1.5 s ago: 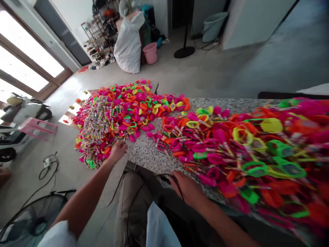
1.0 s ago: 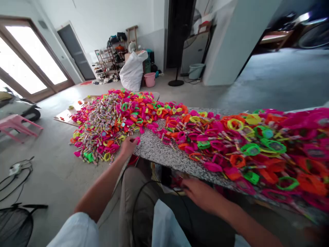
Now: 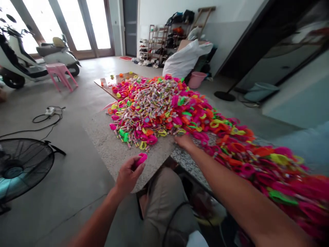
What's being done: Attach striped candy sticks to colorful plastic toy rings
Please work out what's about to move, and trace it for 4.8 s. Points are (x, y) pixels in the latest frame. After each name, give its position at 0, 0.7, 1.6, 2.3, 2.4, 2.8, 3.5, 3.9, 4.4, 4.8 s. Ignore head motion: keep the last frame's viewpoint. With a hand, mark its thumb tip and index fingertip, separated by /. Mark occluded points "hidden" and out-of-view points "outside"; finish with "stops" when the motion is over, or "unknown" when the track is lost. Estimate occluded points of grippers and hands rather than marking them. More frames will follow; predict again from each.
pink plastic toy ring: (141, 159) outside outside outside outside outside outside outside outside outside
left hand: (144, 165)/(143, 160) outside outside outside outside outside outside outside outside outside

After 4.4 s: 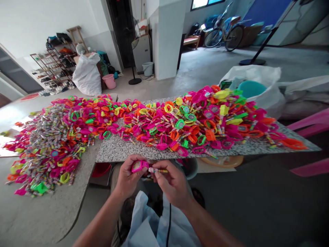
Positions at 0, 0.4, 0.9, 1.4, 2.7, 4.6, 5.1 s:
left hand: (146, 167)/(143, 161) (147, 169)/(145, 162) (151, 174)/(144, 165) (151, 173)/(145, 160) (110, 176)/(112, 173) (99, 183)/(101, 180) (99, 183)/(101, 181)
right hand: (155, 171)/(152, 169) (156, 171)/(153, 169) (155, 172)/(151, 170) (156, 173)/(152, 168) (139, 160)/(138, 161) (143, 166)/(147, 166) (132, 174)/(138, 169)

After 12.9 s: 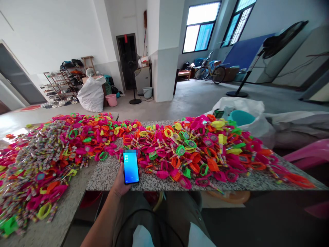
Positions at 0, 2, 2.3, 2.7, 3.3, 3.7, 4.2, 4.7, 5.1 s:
cigarette: hidden (231, 198) (231, 199) (227, 200) (215, 201) (210, 201) (181, 189) (161, 181) (161, 182)
left hand: (123, 162)/(134, 163) (124, 163)/(135, 164) (124, 162)/(135, 164) (131, 168)/(135, 166) (124, 163)/(134, 163) (122, 162)/(133, 161) (122, 162)/(134, 162) (126, 163)/(136, 164) (132, 175)/(135, 164)

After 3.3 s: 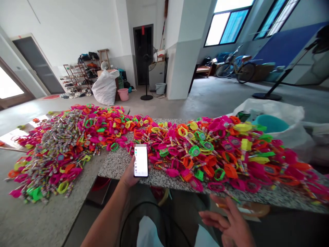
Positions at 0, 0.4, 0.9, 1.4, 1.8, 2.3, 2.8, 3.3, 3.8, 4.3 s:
cigarette: (234, 208) (229, 207) (195, 189) (174, 178) (173, 179) (172, 181) (172, 181) (172, 181) (154, 173) (163, 174)
left hand: (135, 156)/(144, 157) (133, 154)/(143, 155) (133, 154)/(145, 156) (137, 156)/(146, 158) (142, 168)/(145, 158) (141, 161)/(145, 159) (140, 170)/(145, 158) (140, 159)/(146, 159) (135, 155)/(146, 158) (135, 155)/(147, 158)
right hand: (229, 226)/(228, 195) (220, 224)/(222, 196) (185, 206)/(190, 181) (161, 196)/(168, 173) (161, 196)/(168, 175) (160, 196)/(166, 176) (160, 195)/(167, 176) (159, 195)/(166, 176) (140, 193)/(149, 170) (147, 190)/(157, 169)

